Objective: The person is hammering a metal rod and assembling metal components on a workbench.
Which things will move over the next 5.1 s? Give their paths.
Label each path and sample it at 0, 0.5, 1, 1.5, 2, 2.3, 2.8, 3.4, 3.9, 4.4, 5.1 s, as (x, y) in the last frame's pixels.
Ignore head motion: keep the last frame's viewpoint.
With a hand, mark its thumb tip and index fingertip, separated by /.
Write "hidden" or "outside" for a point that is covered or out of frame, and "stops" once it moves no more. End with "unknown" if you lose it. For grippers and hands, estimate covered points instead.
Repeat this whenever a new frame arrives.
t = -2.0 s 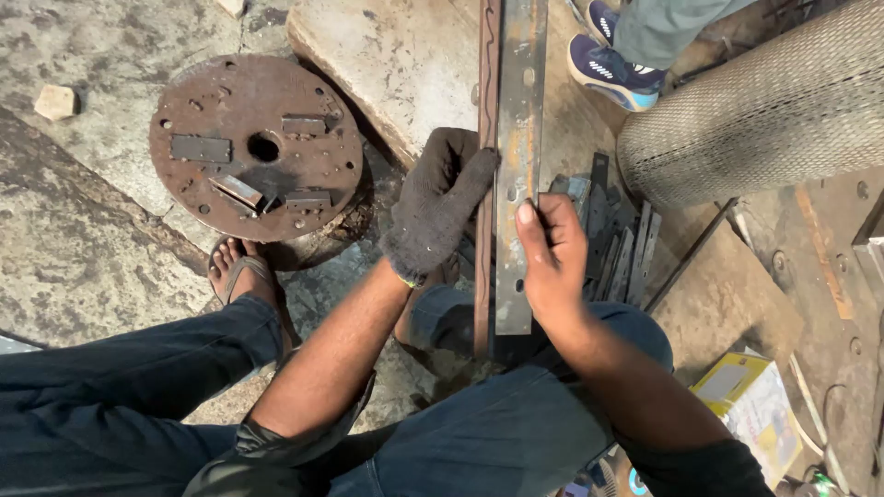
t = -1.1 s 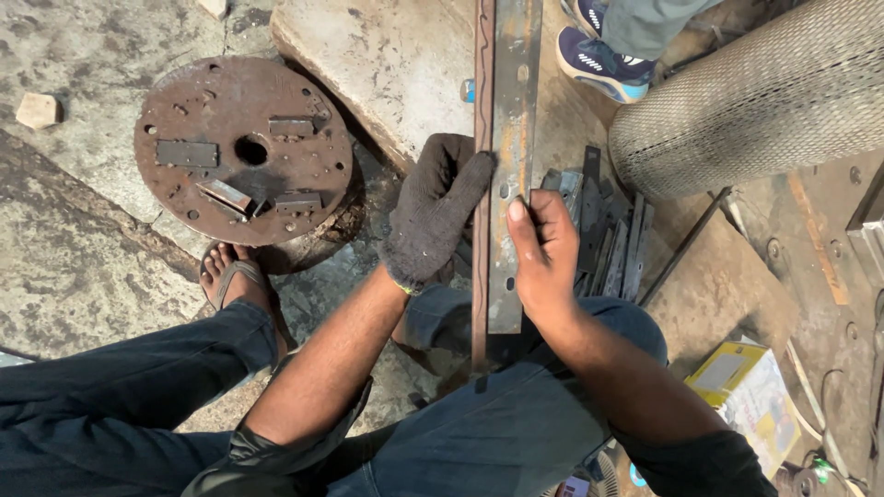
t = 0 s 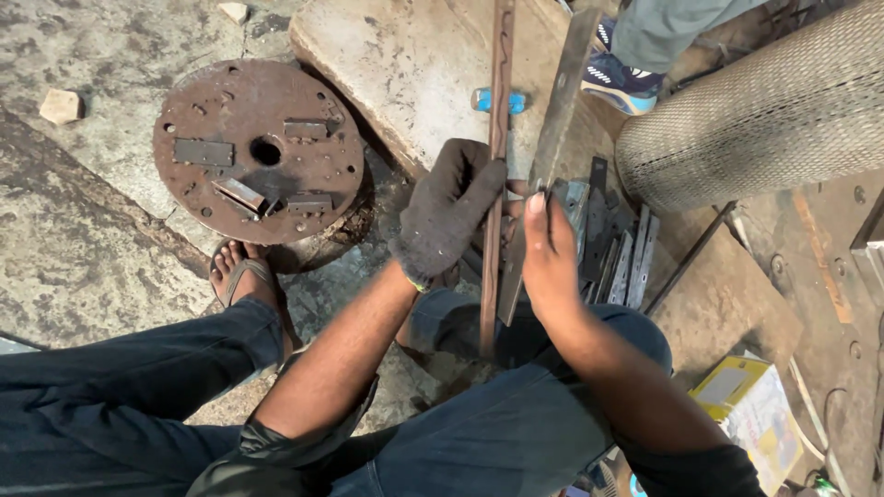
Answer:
long rusty square metal rod: (497, 159) (509, 166) (499, 175) (494, 172) (495, 176) (494, 176) (495, 177) (493, 180) (488, 190) (486, 190) (495, 177)
rust-stained slotted steel strip: (547, 163) (522, 166) (512, 178) (511, 176) (510, 180) (510, 180) (512, 181) (507, 187) stops
left hand: (498, 168)/(487, 165) (509, 179)/(490, 173) (496, 176)/(483, 184) stops
right hand: (537, 203)/(517, 204) (523, 214)/(511, 222) (507, 220)/(489, 232) (519, 219)/(493, 234) (516, 216)/(507, 245) (516, 216)/(501, 243) (517, 219)/(492, 233) (513, 219)/(499, 244) (512, 214)/(491, 232) (499, 219)/(489, 237) (489, 228)/(489, 224)

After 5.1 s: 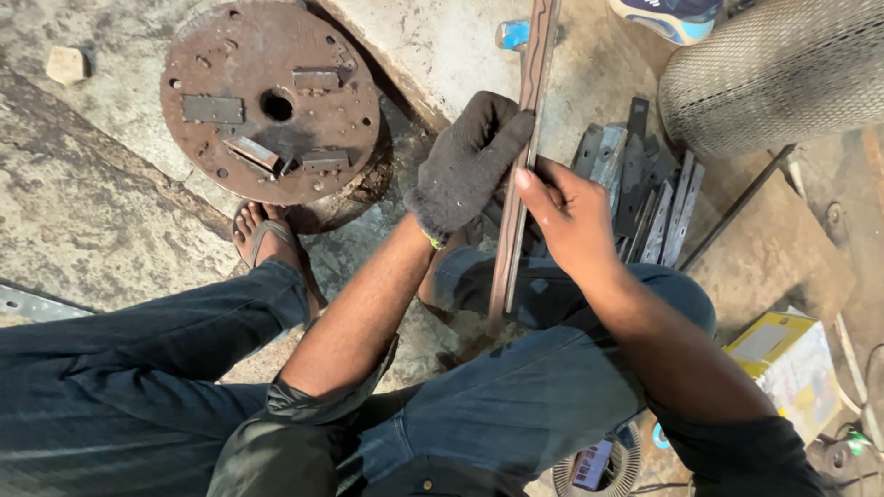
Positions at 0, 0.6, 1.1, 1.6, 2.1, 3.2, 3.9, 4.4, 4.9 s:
long rusty square metal rod: (528, 117) (474, 122) (444, 126) (482, 209) (589, 246) (586, 244) (448, 277) (368, 4) outside
rust-stained slotted steel strip: (536, 131) (513, 90) (526, 146) (539, 206) (597, 277) (591, 271) (514, 257) (510, 182) (38, 149)
left hand: (528, 123)/(512, 130) (516, 149)/(524, 117) (508, 174)/(511, 131) (527, 201)/(549, 170) (543, 254)/(590, 240) (537, 246)/(580, 237) (516, 205)/(552, 187) (356, 41)/(374, 18) (207, 60)/(197, 8)
right hand: (520, 177)/(520, 172) (516, 194)/(568, 136) (547, 179)/(605, 120) (569, 186)/(624, 141) (659, 234)/(670, 231) (617, 227)/(655, 234) (569, 213)/(615, 158) (502, 167)/(502, 164) (123, 233)/(112, 180)

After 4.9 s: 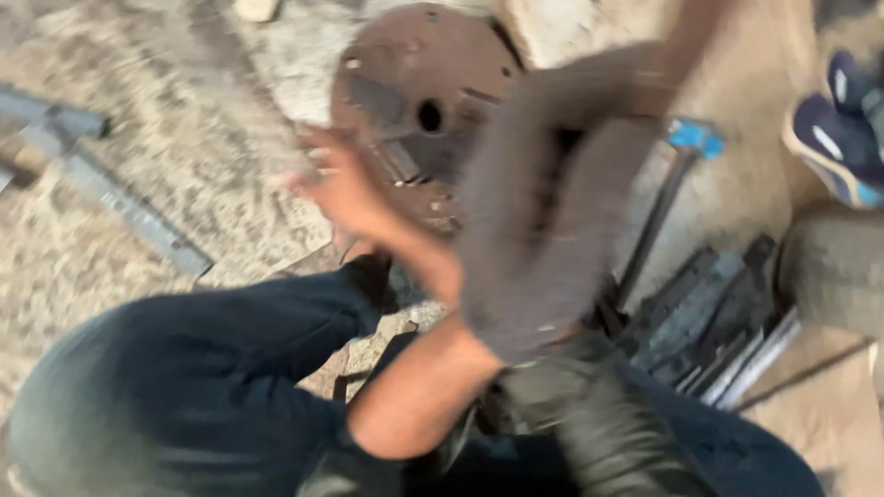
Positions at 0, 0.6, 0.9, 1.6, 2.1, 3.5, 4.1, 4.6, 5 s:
long rusty square metal rod: (663, 76) (633, 115) (599, 152) (712, 147) (788, 189) (795, 243) (797, 244) (812, 252) (812, 251)
dark gray slotted steel strip: (736, 287) (736, 287) (736, 287) (778, 295) outside (828, 241) (819, 246) (822, 249) (825, 250)
left hand: (626, 154)/(640, 92) (606, 98)/(627, 68) (592, 123)/(605, 103) (697, 152)/(692, 151) (793, 165)/(776, 177) (810, 242)/(779, 242) (803, 245)/(776, 245) (829, 259)/(791, 251) (828, 259)/(790, 254)
right hand: (290, 184)/(298, 127) (699, 272)/(719, 267) (769, 321)/(785, 334) (752, 336)/(747, 344) outside/(869, 304) (750, 320)/(732, 319) stops

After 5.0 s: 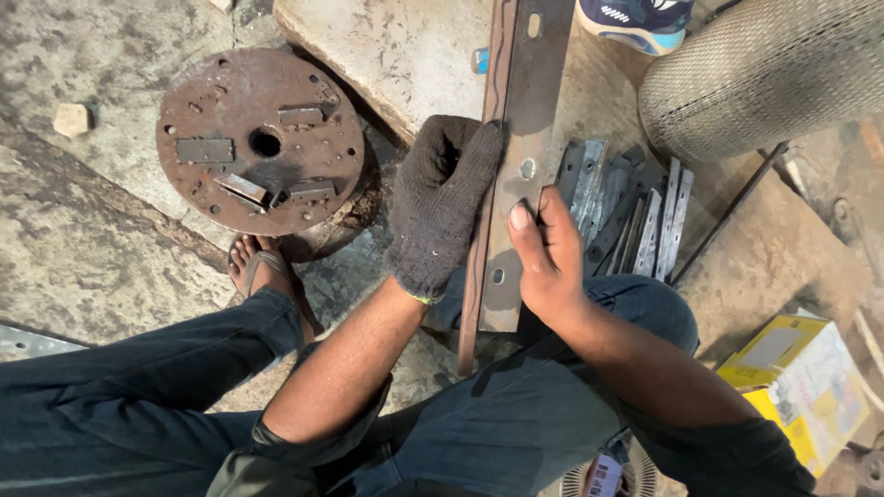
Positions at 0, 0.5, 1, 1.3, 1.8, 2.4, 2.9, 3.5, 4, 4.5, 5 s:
dark gray slotted steel strip: (530, 131) (532, 132) (648, 100) (578, 115) (547, 124) (535, 133) stops
right hand: (518, 214)/(511, 217) (523, 210)/(516, 215) (612, 217)/(591, 182) (605, 197)/(553, 180) (546, 198)/(548, 209) (534, 201)/(538, 211) stops

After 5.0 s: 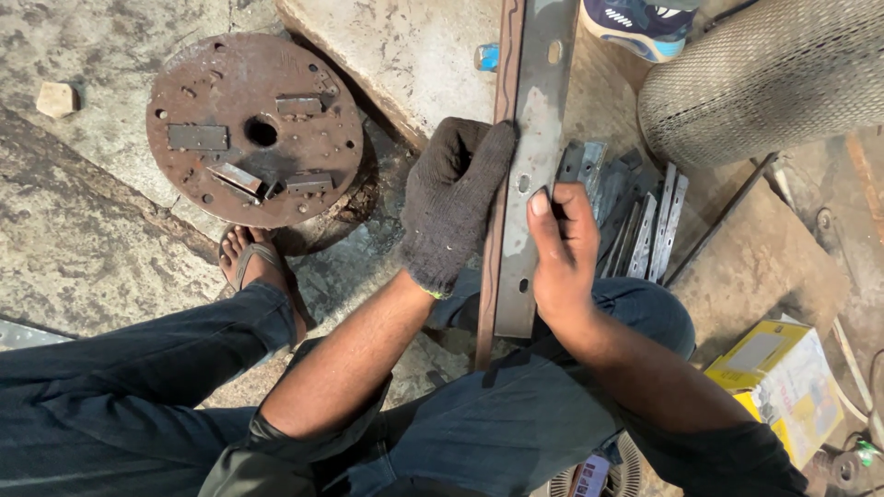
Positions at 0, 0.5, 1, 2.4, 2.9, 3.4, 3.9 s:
long rusty square metal rod: (503, 135) (505, 136) (501, 139) (402, 258) stops
dark gray slotted steel strip: (537, 134) (538, 134) (537, 137) (417, 151) (368, 126) (293, 135) (298, 128)
blue-headed hammer: (486, 62) (486, 62) (486, 62) (486, 62) (486, 62) (480, 90) (466, 106)
left hand: (506, 135)/(494, 154) (508, 135)/(493, 157) (505, 136)/(494, 157) (383, 203)/(367, 201) (365, 211)/(351, 218) (316, 201)/(312, 219) (319, 196)/(325, 208)
right hand: (537, 202)/(536, 211) (539, 203)/(538, 210) (538, 202)/(536, 212) (474, 195)/(485, 187) (381, 128)/(375, 122) (487, 138)/(514, 127) (497, 148)/(506, 158)

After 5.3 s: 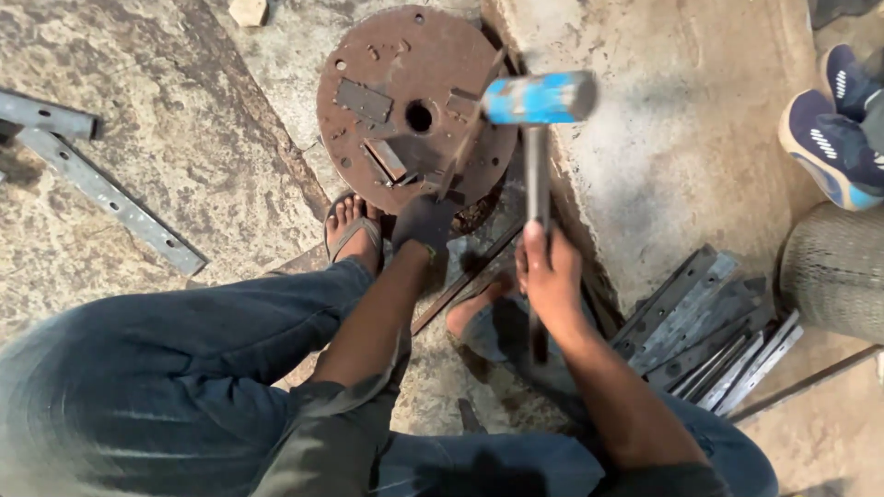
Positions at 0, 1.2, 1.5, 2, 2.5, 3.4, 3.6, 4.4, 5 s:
dark gray slotted steel strip: (471, 127) (454, 151) (456, 142) (465, 109) (455, 130) (453, 158) (457, 146) (468, 113) (463, 108)
blue-headed hammer: (537, 166) (519, 150) (538, 151) (538, 164) (544, 156) (514, 144) (547, 127) (497, 160) (511, 158)
left hand: (455, 197)/(444, 208) (442, 227)/(438, 236) (439, 225)/(436, 236) (447, 191)/(441, 196) (444, 212)/(438, 224) (438, 229)/(431, 239) (444, 229)/(438, 245) (455, 220)/(452, 207) (456, 195)/(451, 207)
right hand: (531, 226)/(524, 251) (514, 206)/(514, 228) (525, 197)/(534, 200) (523, 215)/(529, 221) (533, 216)/(537, 223) (519, 194)/(529, 212) (537, 186)/(530, 203) (505, 207)/(512, 217) (517, 202)/(512, 231)

